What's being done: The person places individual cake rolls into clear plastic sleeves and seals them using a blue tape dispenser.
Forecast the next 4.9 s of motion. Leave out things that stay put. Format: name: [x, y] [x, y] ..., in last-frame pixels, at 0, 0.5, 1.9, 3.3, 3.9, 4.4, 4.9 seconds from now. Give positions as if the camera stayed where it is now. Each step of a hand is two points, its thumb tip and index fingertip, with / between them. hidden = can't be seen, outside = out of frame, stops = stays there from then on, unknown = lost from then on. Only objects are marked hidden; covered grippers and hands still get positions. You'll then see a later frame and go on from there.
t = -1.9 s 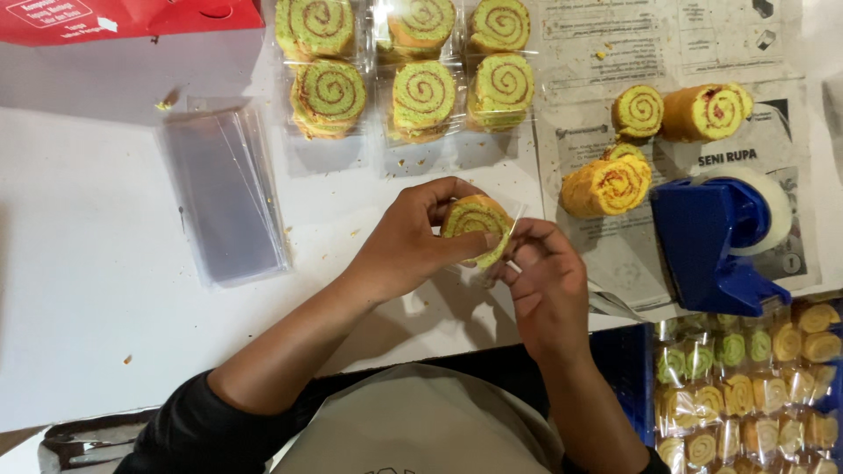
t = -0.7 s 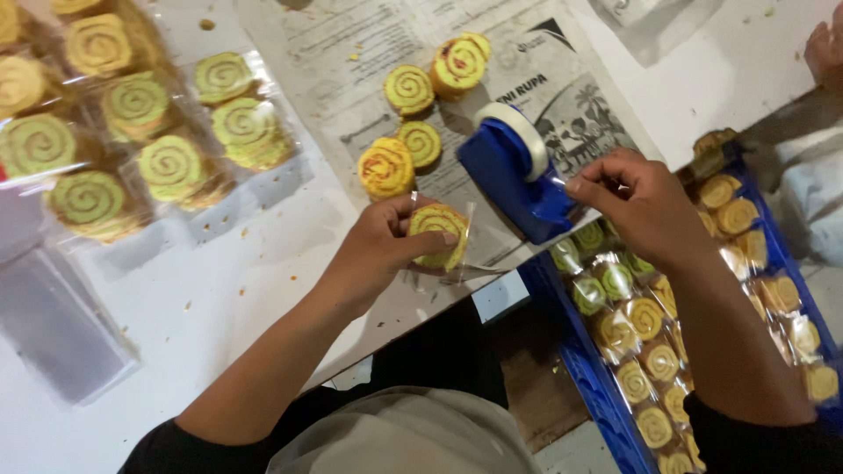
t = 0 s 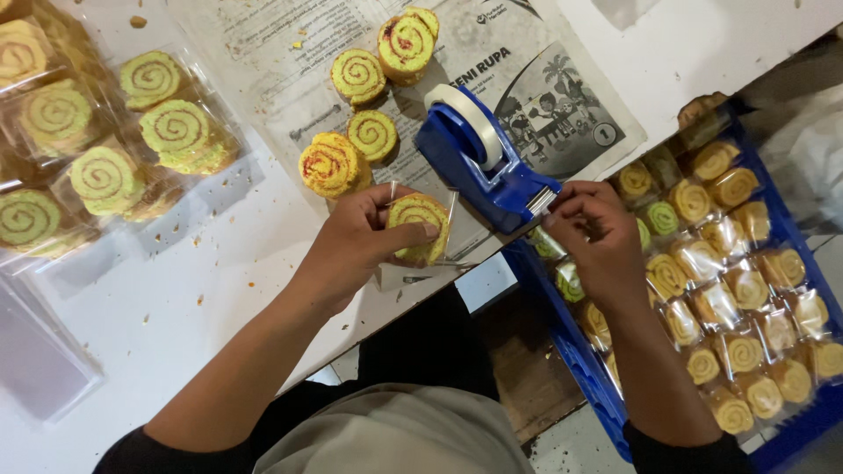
green swirl cake roll slice in clear plastic sleeve: [418, 228] [426, 239] [420, 259] [414, 262] [421, 280] [419, 293] [409, 338]
left hand: [434, 229]/[431, 206] [440, 244]/[437, 216] [434, 269]/[433, 237] [428, 273]/[427, 236] [430, 294]/[438, 261] [428, 306]/[438, 274] [404, 354]/[426, 303]
right hand: [542, 218]/[552, 225] [481, 275]/[480, 278] [446, 270]/[459, 278] [455, 283]/[456, 263] [458, 294]/[468, 263] [458, 301]/[481, 284] [428, 368]/[465, 332]

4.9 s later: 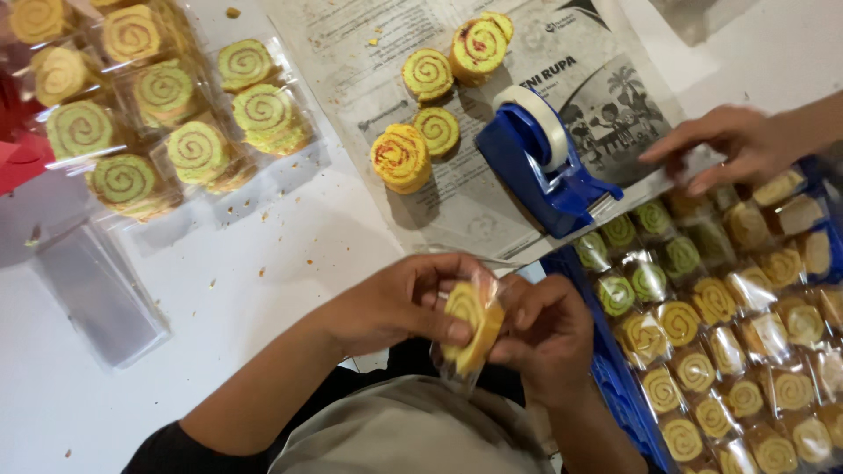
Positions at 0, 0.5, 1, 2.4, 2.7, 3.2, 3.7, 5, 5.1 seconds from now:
green swirl cake roll slice in clear plastic sleeve: [472, 324] [355, 383] [282, 407] [262, 329] [274, 308] [268, 295] [266, 297] [225, 239] [168, 168]
left hand: [468, 338]/[488, 294] [342, 407]/[367, 352] [253, 435]/[305, 368] [234, 335]/[260, 313] [285, 346]/[281, 298] [276, 316]/[260, 285] [271, 319]/[264, 293] [209, 256]/[215, 234] [159, 179]/[167, 179]
right hand: [491, 354]/[526, 324] [363, 415]/[392, 381] [271, 462]/[310, 418] [272, 344]/[275, 330] [272, 320]/[285, 312] [268, 311]/[283, 310] [268, 306]/[279, 296] [302, 288]/[293, 257] [307, 307]/[298, 282]

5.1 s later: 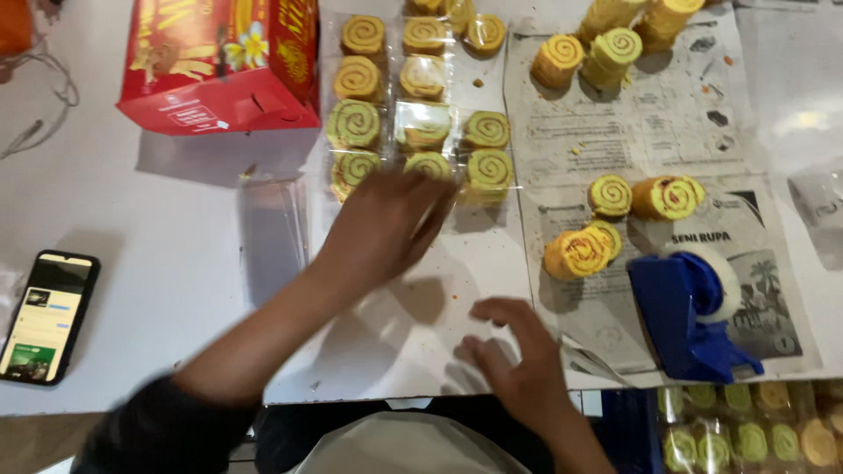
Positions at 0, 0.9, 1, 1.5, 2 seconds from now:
green swirl cake roll slice in clear plastic sleeve: [454, 192] [471, 127] [472, 122] [478, 99] [478, 99]
left hand: [452, 199]/[447, 199] [459, 98]/[477, 104] [459, 97]/[471, 105] [457, 76]/[490, 80] [246, 258]/[215, 260]
right hand: [471, 340]/[476, 316] [463, 331]/[462, 336] [458, 333]/[462, 337] [461, 350]/[461, 343] [356, 365]/[353, 359]

